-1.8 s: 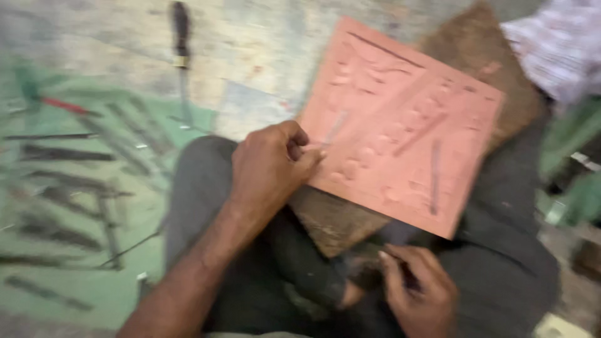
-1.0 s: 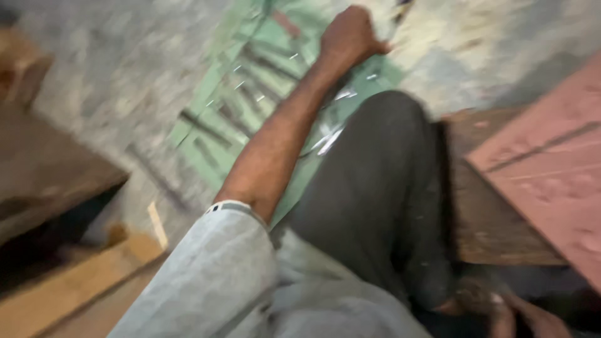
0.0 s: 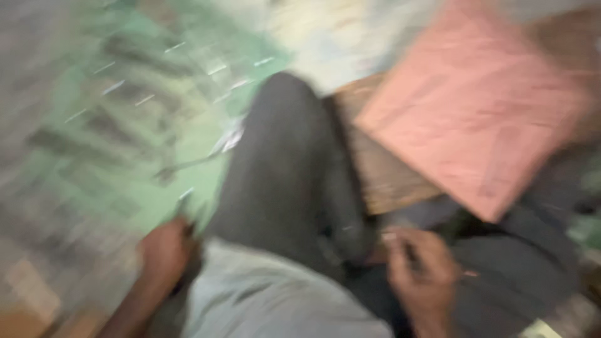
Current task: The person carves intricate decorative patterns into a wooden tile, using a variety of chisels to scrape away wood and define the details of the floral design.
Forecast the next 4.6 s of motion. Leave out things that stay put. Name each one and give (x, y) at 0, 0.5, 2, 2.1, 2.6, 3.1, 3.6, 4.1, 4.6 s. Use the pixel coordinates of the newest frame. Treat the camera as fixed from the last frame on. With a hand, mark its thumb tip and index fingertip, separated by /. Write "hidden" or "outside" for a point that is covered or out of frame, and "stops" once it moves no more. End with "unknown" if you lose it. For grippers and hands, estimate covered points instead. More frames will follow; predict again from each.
narrow chisel with dark handle and brass ferrule: (180, 239) (403, 232) (451, 239) (453, 239) (328, 174) (210, 215) (231, 198) (271, 165) (271, 165)
wider chisel with dark handle and brass ferrule: (194, 237) (194, 237) (194, 237) (194, 237) (194, 237) (194, 237) (206, 197) (455, 250) (433, 245)
left hand: (191, 241)/(186, 236) (402, 237)/(398, 243) (452, 192)/(415, 112) (453, 189)/(418, 111) (347, 159)/(355, 179) (209, 186)/(204, 184) (213, 191)/(211, 189) (472, 190)/(446, 99) (462, 199)/(426, 100)
right hand: (397, 242)/(403, 237) (399, 265)/(425, 213) (444, 230)/(450, 203) (445, 232)/(452, 203) (358, 216)/(415, 159) (380, 241)/(397, 211) (352, 267)/(380, 211) (456, 248)/(457, 224) (455, 237)/(444, 212)

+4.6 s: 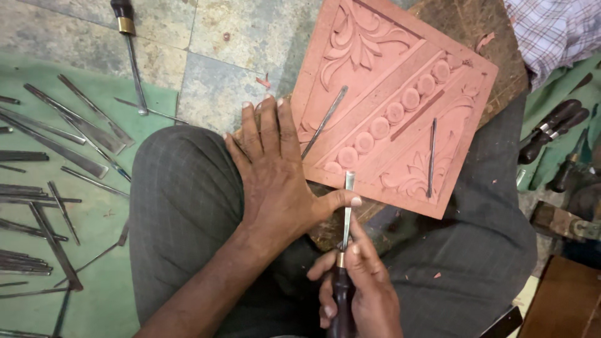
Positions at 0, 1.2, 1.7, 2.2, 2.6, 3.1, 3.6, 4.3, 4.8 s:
wider chisel with dark handle and brass ferrule: (343, 257) (358, 270) (395, 251) (374, 269) (347, 267) (333, 259) (370, 270) (371, 250) (366, 243)
left hand: (355, 199)/(279, 104) (359, 204)/(277, 105) (361, 194)/(273, 105) (331, 153)/(276, 95) (351, 201)/(277, 102) (336, 180)/(275, 103) (336, 171)/(276, 101) (372, 186)/(294, 88) (373, 178)/(299, 91)
right hand: (359, 245)/(348, 207) (358, 250)/(354, 205) (390, 229)/(365, 193) (373, 245)/(366, 201) (348, 245)/(347, 200) (340, 230)/(343, 190) (374, 246)/(377, 203) (372, 230)/(372, 191) (366, 223)/(368, 181)

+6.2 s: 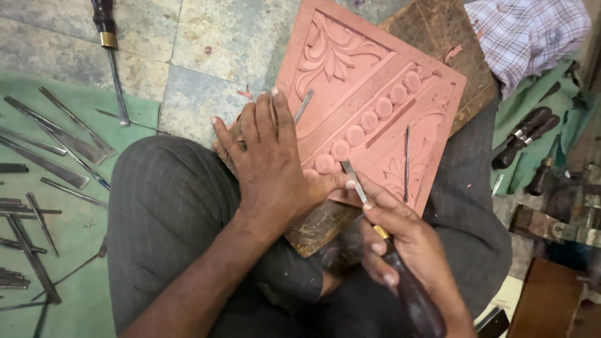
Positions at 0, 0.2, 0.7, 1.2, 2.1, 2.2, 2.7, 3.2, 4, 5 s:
wider chisel with dark handle and brass ferrule: (383, 233) (419, 233) (396, 201) (406, 178) (407, 181) (406, 179) (427, 130) (417, 114) (411, 132) (411, 132)
thin dark steel carving gouge without handle: (407, 164) (407, 164) (407, 164) (407, 164) (407, 164) (407, 164) (407, 164) (413, 169) (419, 173) (378, 186)
left hand: (352, 179)/(274, 97) (344, 170)/(273, 92) (347, 182)/(276, 116) (346, 174)/(275, 111) (348, 175)/(274, 109) (349, 175)/(274, 110) (347, 176)/(271, 109) (272, 121)/(213, 69) (279, 122)/(262, 95) (320, 159)/(297, 104)
right hand: (374, 208)/(349, 181) (409, 202)/(398, 159) (391, 208)/(366, 178) (384, 191)/(357, 165) (402, 191)/(366, 168) (397, 190)/(361, 169) (425, 136)/(403, 126) (411, 115)/(416, 102) (408, 187)/(418, 180) (378, 204)/(379, 186)

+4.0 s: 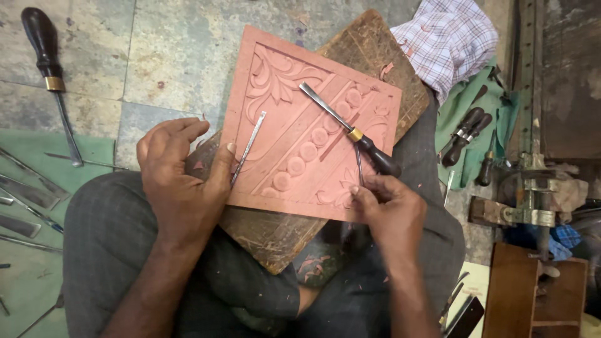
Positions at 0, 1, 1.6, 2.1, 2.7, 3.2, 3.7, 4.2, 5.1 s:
thin dark steel carving gouge without handle: (361, 174) (324, 191) (297, 203) (300, 204) (304, 198) (305, 198) (327, 196) (339, 185) (296, 195)
left hand: (227, 147)/(206, 125) (272, 175)/(240, 129) (287, 191)/(228, 122) (287, 187)/(228, 120) (291, 184)/(235, 115) (289, 182)/(234, 112) (297, 188)/(234, 112) (294, 192)/(235, 97) (297, 198)/(241, 102)
right hand: (361, 188)/(370, 180) (335, 208)/(334, 191) (300, 214)/(305, 197) (313, 215)/(314, 196) (303, 214)/(306, 196) (306, 200)/(308, 182) (329, 205)/(332, 189) (341, 199)/(345, 182) (303, 213)/(305, 196)

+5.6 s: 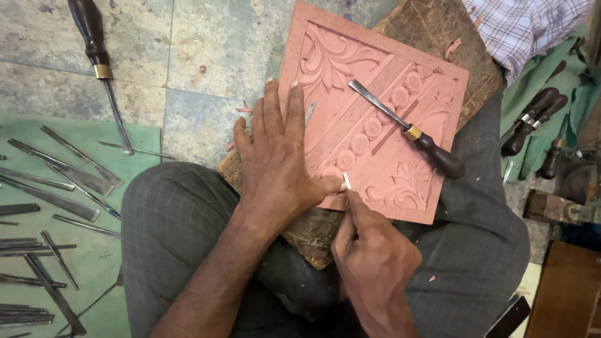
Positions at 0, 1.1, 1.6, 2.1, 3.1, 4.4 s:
thin dark steel carving gouge without handle: (351, 195) (372, 207) (362, 187) (358, 184) (361, 164) (359, 177)
left hand: (341, 188)/(293, 87) (360, 247)/(362, 205) (354, 182)/(368, 199) (351, 180)/(361, 189) (348, 187)/(354, 173) (356, 190)/(371, 182)
right hand: (350, 210)/(353, 192) (378, 212)/(375, 194) (375, 196)/(372, 178) (370, 191)/(367, 178) (369, 193)/(361, 168) (379, 188)/(365, 178)

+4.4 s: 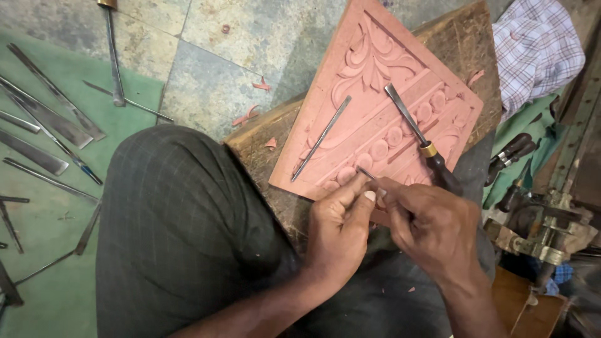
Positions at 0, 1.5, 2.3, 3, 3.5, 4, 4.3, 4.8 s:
wider chisel with dark handle and brass ferrule: (427, 150) (427, 150) (427, 150) (427, 150) (427, 150) (445, 146) (408, 206) (423, 196)
thin dark steel carving gouge without handle: (377, 182) (382, 182) (392, 171) (406, 177) (399, 175) (399, 175) (399, 175) hidden
left hand: (371, 195)/(386, 190) (370, 194)/(383, 180) (364, 198)/(368, 172) (380, 220)/(383, 212) (384, 225)/(382, 215) (384, 227)/(384, 216) (392, 224)/(395, 210) (389, 223)/(401, 177)
right hand: (394, 197)/(383, 184) (388, 191)/(387, 173) (395, 170)/(382, 165) (412, 179)/(420, 175) (426, 166)/(440, 157) (445, 158)/(449, 128) (406, 205)/(406, 182) (406, 207)/(389, 168)

